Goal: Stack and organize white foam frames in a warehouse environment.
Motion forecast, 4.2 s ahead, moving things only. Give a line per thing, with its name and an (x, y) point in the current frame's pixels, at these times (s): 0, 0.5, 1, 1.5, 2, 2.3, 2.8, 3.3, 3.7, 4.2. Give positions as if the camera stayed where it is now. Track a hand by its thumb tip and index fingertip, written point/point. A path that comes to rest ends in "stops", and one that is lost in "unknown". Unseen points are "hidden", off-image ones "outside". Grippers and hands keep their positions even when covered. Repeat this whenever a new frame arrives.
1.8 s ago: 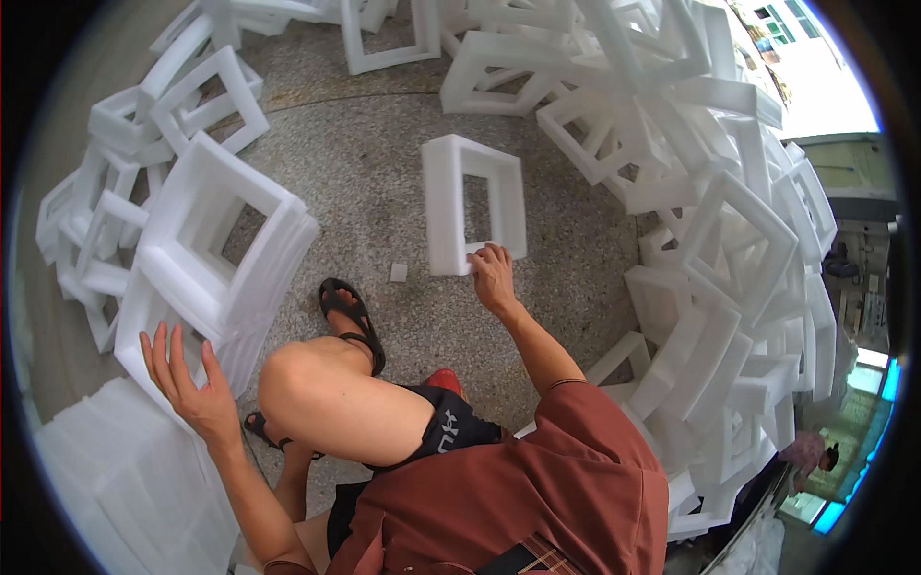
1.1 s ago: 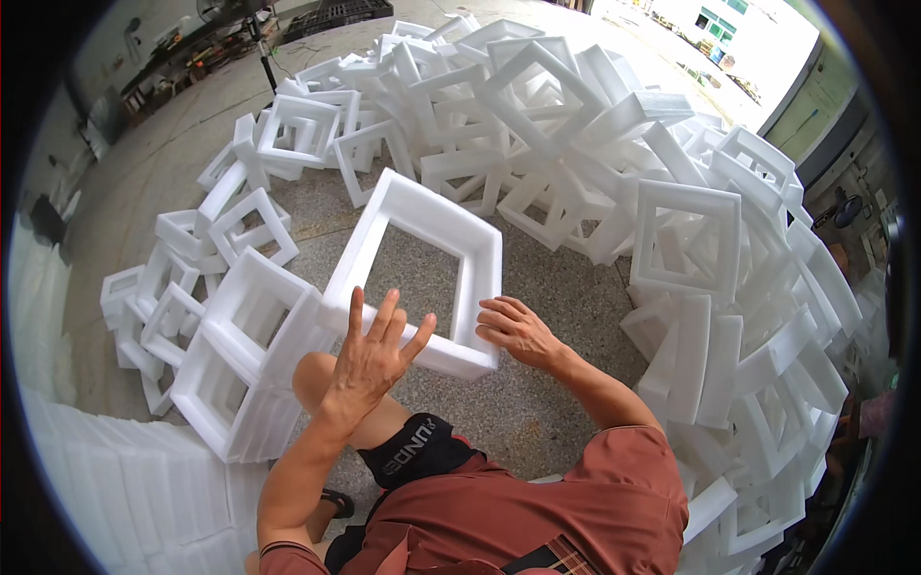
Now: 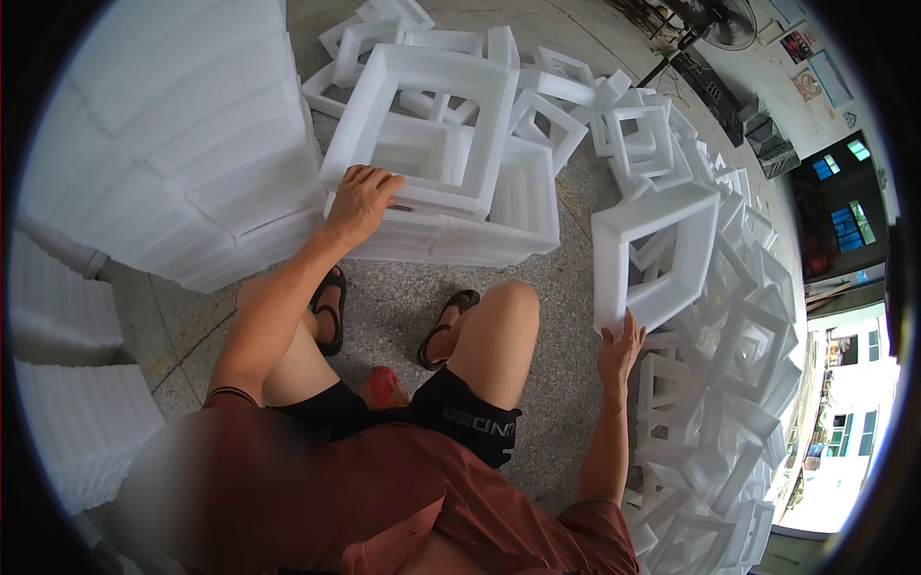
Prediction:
white foam frame: (424, 129) (406, 146) (397, 155) (435, 181) (435, 181) (435, 181) (435, 181) (435, 181) (435, 181) hidden
white foam frame: (655, 259) (536, 169) (519, 173) (525, 177) stops
white foam frame: hidden hidden hidden hidden (596, 555) (569, 510) (566, 437) (623, 307) (475, 113) (403, 131)
white foam frame: hidden hidden hidden hidden hidden (542, 380) (542, 380) (542, 380) (518, 368) (609, 327)
left hand: (388, 199)/(397, 180) (388, 208)/(396, 198) (375, 217)/(383, 202) (391, 179)/(396, 152) (381, 187)/(392, 164) (388, 187)/(397, 163) (467, 256)/(491, 234) (551, 318)/(577, 310) (405, 156)/(418, 130) (347, 193)/(350, 169)
right hand: (606, 330)/(623, 309) (581, 236)/(572, 218) (556, 242)/(550, 214) (629, 505)/(666, 520) (602, 544)/(618, 564) (561, 495)/(565, 494) (547, 455)/(558, 450) (621, 406)/(650, 409) (453, 381)/(490, 354) (570, 360)/(582, 350)

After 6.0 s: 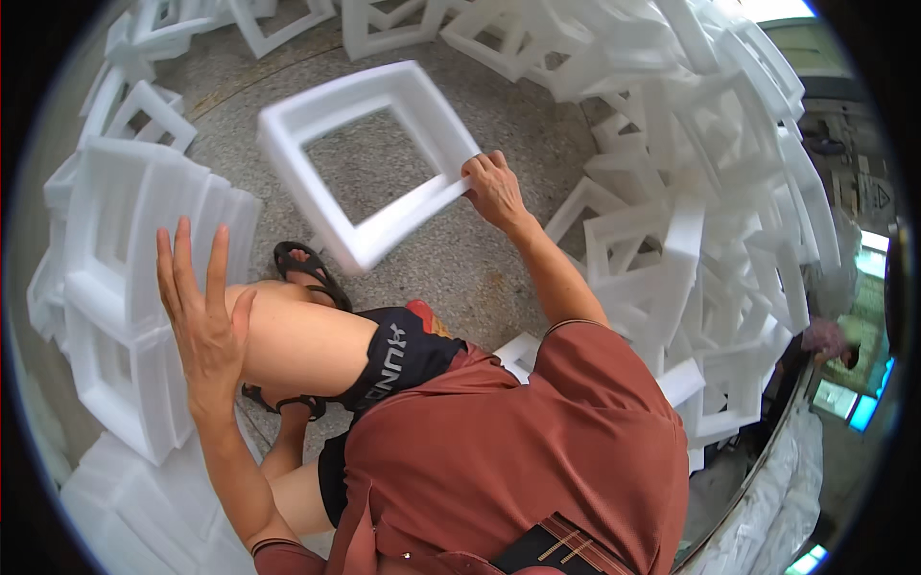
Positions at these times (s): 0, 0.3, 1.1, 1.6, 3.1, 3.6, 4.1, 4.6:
white foam frame: (374, 161) (465, 195) (89, 239) (50, 358) (88, 393) stops
white foam frame: (673, 273) (673, 273) (598, 161) (178, 17) (84, 240) stops
white foam frame: hidden hidden (480, 273) (480, 273) (480, 273) (479, 241) (454, 189) hidden
white foam frame: hidden hidden hidden hidden (581, 244) (581, 244) (581, 244) (520, 202)
left hand: (235, 292)/(226, 241) (319, 251)/(329, 227) (166, 350)/(132, 348) (128, 391)/(107, 400) (122, 456)/(107, 466) (189, 372)/(173, 362) (419, 276)/(424, 225) (197, 286)/(186, 255)
right hand: (472, 191)/(470, 172) (562, 195)/(571, 176) (591, 175)/(616, 101) outside (362, 120)/(367, 80) (454, 296)/(461, 262) (457, 255)/(468, 207) (513, 223)/(518, 204)

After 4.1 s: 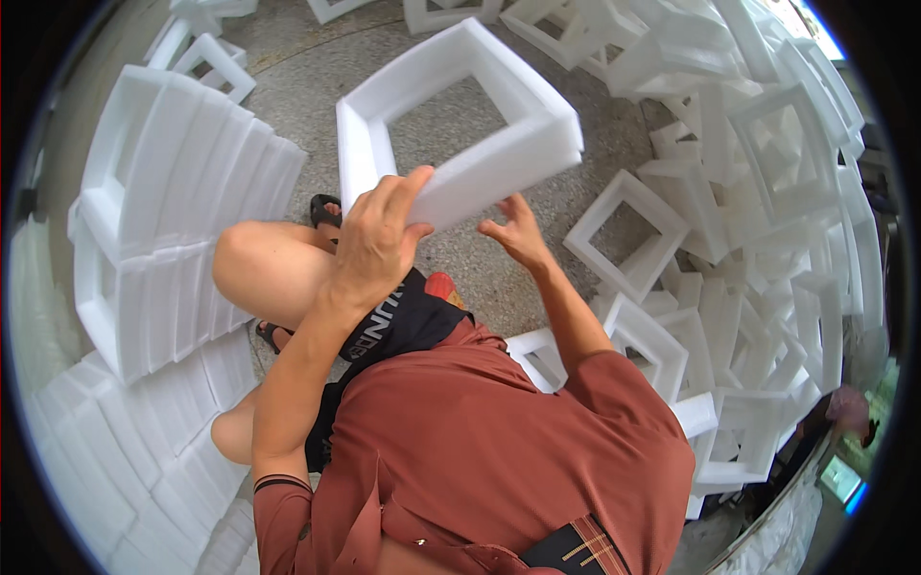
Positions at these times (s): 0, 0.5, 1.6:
white foam frame: (453, 129) hidden (68, 321)
white foam frame: (626, 234) (563, 189) (121, 107)
left hand: (420, 221)/(426, 167) (199, 182)/(189, 146) (115, 340)/(95, 321)
right hand: (480, 223)/(500, 178) (550, 207)/(558, 189) (149, 125)/(121, 137)

